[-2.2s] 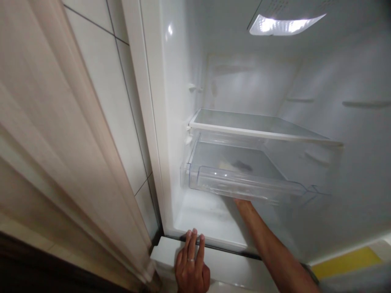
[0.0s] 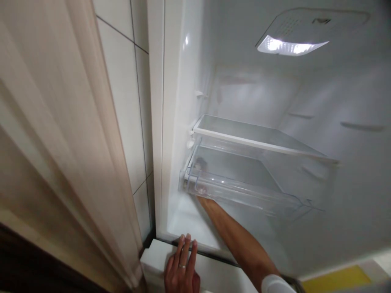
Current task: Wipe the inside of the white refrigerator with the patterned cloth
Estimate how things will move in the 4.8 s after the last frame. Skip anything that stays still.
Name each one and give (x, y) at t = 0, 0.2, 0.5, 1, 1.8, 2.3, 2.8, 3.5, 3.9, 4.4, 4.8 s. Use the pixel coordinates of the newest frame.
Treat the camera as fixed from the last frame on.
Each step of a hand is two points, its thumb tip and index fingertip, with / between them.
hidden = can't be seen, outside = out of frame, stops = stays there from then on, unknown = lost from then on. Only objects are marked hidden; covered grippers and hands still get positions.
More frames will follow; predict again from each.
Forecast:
patterned beige and purple cloth: hidden (186, 199) (185, 222) outside outside outside outside outside (224, 160) (220, 166) (224, 162)
left hand: (189, 266)/(196, 243) (189, 265)/(196, 241) (189, 265)/(194, 249) (190, 266)/(197, 243) outside/(208, 267) outside unknown

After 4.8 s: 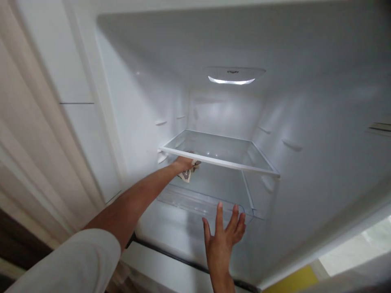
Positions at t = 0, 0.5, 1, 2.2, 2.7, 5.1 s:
patterned beige and purple cloth: (198, 173) (206, 168) (226, 183) hidden (176, 169) (234, 155)

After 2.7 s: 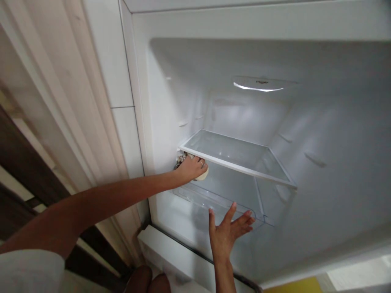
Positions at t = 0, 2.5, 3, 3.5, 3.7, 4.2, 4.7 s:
patterned beige and purple cloth: (192, 167) (248, 158) (252, 172) (258, 192) (262, 197) (250, 192) (190, 157)
left hand: (199, 169)/(205, 167) (260, 159)/(256, 152) unknown

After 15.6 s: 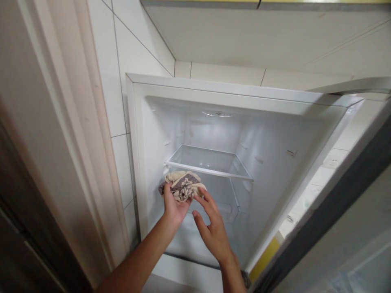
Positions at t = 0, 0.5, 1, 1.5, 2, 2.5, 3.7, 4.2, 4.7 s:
patterned beige and purple cloth: (183, 186) (171, 223) (171, 248) (149, 245) (155, 237) (178, 220) (178, 151) (185, 144) (212, 150)
left hand: (174, 182)/(179, 178) (152, 223)/(160, 212) (149, 237)/(155, 229) (160, 235)/(163, 228) (166, 240)/(161, 225) unknown
right hand: (196, 212)/(193, 196) (198, 235)/(191, 226) (215, 231)/(209, 220) (159, 261)/(155, 233) (166, 256)/(170, 221) (162, 247)/(182, 208) (175, 157)/(175, 146) (179, 148)/(183, 142) (209, 153)/(213, 149)

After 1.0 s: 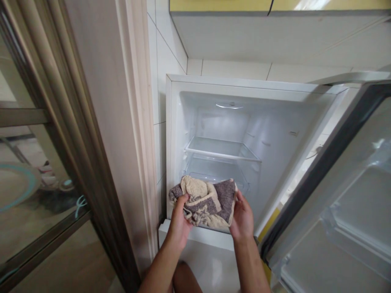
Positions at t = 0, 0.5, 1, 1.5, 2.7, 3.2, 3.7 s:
patterned beige and purple cloth: (204, 203) (191, 197) (192, 195) (210, 181) (194, 140) (197, 135) (223, 139)
left hand: (188, 196)/(190, 192) (194, 195)/(195, 192) (200, 197)/(193, 191) unknown
right hand: (236, 190)/(230, 185) (203, 202)/(200, 184) (206, 202)/(203, 184) (204, 195)/(210, 176) (191, 145)/(191, 136) (192, 139)/(195, 133) (220, 142)/(224, 139)

